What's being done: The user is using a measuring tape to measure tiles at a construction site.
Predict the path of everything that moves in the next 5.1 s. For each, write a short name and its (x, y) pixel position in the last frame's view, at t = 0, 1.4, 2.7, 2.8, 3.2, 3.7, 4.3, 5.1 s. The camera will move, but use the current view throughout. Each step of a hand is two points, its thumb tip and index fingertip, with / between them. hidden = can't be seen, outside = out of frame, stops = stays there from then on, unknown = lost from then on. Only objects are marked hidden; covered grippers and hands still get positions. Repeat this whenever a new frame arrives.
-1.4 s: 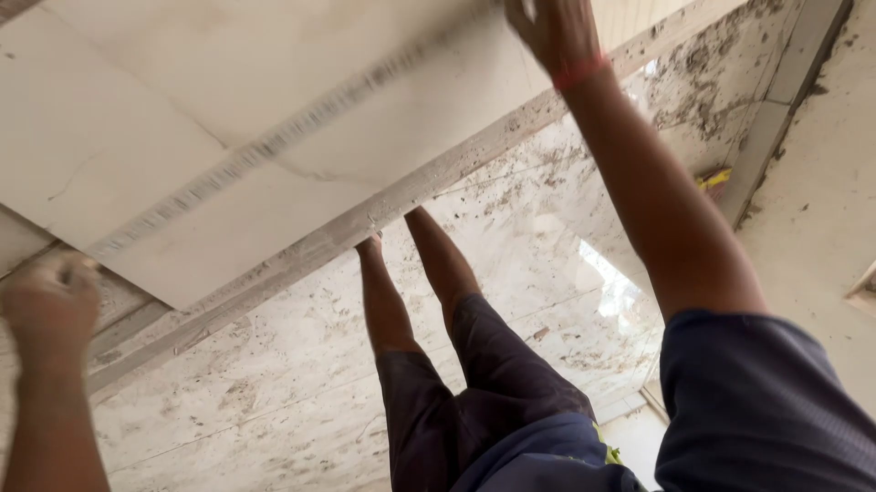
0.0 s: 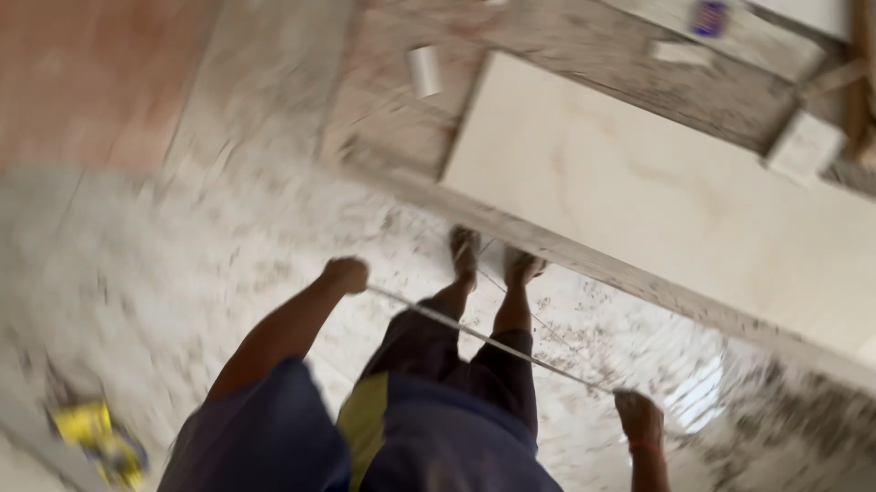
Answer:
metal measuring tape: (472, 332) (305, 421) (266, 410) (274, 414) (284, 445) outside outside outside
left hand: (359, 283)/(357, 281) outside outside outside outside outside outside outside

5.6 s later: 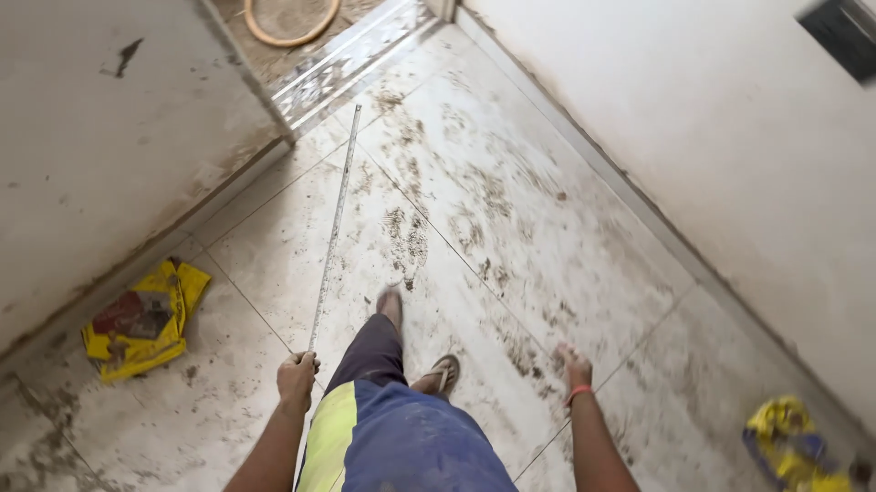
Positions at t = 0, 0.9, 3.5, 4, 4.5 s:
metal measuring tape: (333, 239) (328, 12) hidden hidden outside
left hand: (312, 352)/(316, 354) (297, 103)/(299, 113) unknown
right hand: (559, 347)/(556, 345) (491, 166)/(487, 168) outside outside outside

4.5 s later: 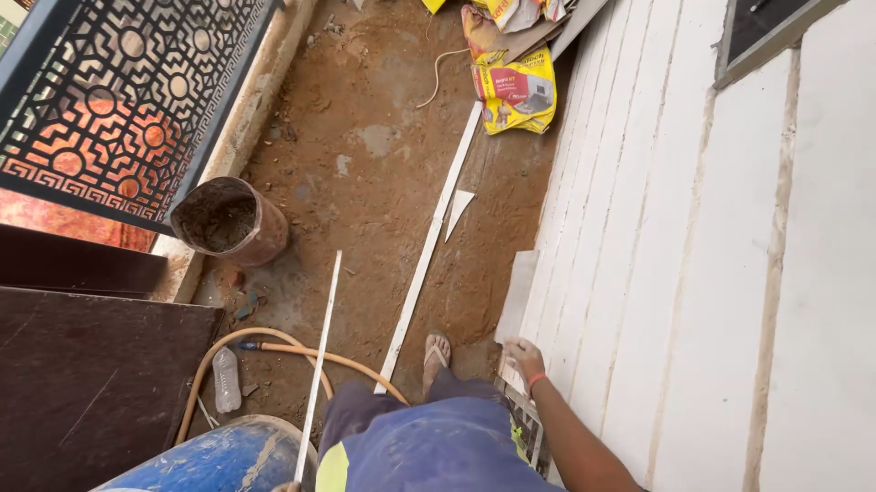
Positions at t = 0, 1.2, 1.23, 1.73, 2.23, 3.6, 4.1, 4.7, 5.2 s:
metal measuring tape: (318, 372) (336, 86) (336, 85) (361, 16) outside hidden hidden outside outside
left hand: (293, 467)/(297, 476) (284, 127)/(281, 139) (286, 128)/(284, 140) (322, 44)/(323, 56) outside unknown
right hand: (507, 345)/(501, 341) (486, 106)/(483, 108) (487, 112)/(484, 114) (526, 22)/(524, 28) (486, 12)/(481, 19) outside outside outside outside

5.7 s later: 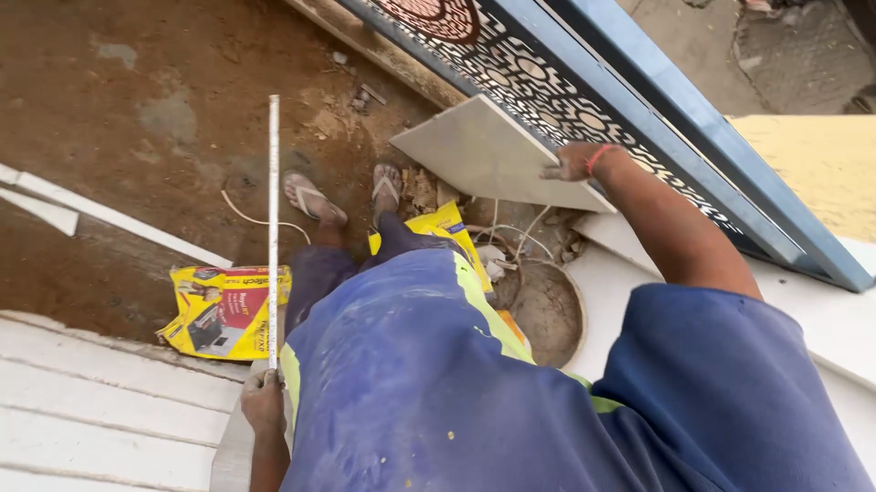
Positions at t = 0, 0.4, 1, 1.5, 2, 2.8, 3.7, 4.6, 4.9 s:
beige cut tile piece: (493, 157) (494, 148) (492, 147) (495, 135) stops
left hand: (272, 371)/(277, 373) (289, 384)/(294, 386) (275, 367)/(279, 369) (283, 364)/(287, 368) (290, 362)/(292, 366) (290, 365)/(294, 368) (297, 362)/(298, 363) stops
right hand: (538, 179)/(552, 162) (539, 163)/(576, 160) (557, 136)/(561, 147) (555, 148)/(575, 129) (553, 149)/(568, 137) (556, 145)/(566, 135) (558, 144)/(567, 128) stops

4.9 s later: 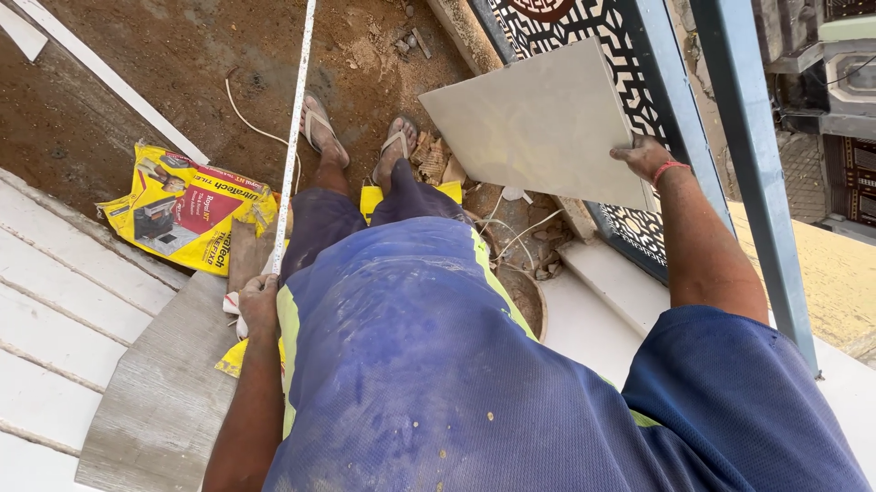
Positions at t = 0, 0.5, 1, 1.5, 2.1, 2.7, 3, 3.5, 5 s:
metal measuring tape: (292, 148) (291, 149) (274, 138) (280, 147) stops
left hand: (273, 275)/(274, 277) (273, 275)/(273, 276) (271, 270)/(273, 272) (272, 264)/(275, 267) (273, 263)/(274, 266) stops
right hand: (611, 154)/(624, 145) (636, 165)/(628, 155) (630, 164)/(626, 151) (614, 156)/(624, 145) (614, 154)/(627, 142) (635, 166)/(632, 152) (635, 165)/(632, 151) (634, 163)/(632, 154) (618, 163)/(630, 147)

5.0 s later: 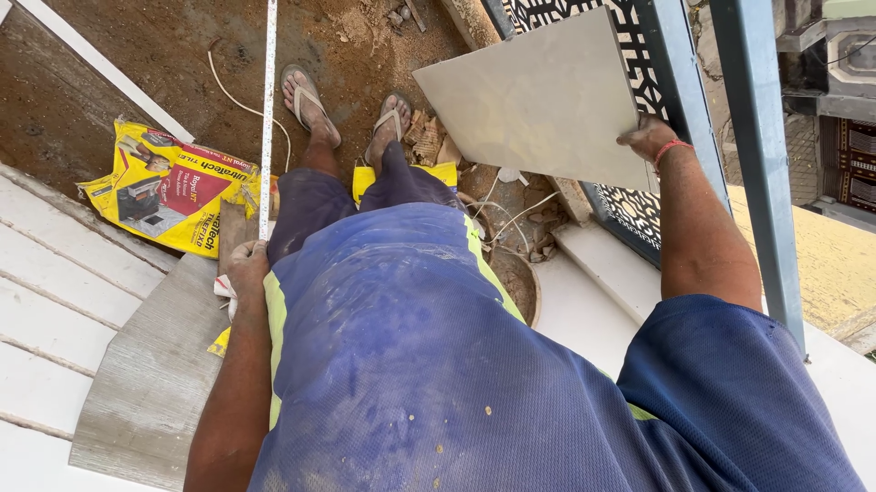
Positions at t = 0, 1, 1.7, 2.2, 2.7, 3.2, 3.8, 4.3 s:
metal measuring tape: (267, 128) (268, 121) (266, 118) (270, 123) (267, 119) (273, 112) (269, 114) (254, 81)
beige cut tile piece: (539, 101) (537, 101) (539, 101) (540, 101) (541, 102) (539, 103) (519, 125) (481, 157)
right hand: (617, 144)/(631, 127) (617, 142)/(627, 125) (618, 142)/(632, 125) (619, 143)/(635, 123) (618, 142)/(636, 123) (616, 142)/(629, 128) (563, 153)/(595, 136) (510, 186)/(525, 181)

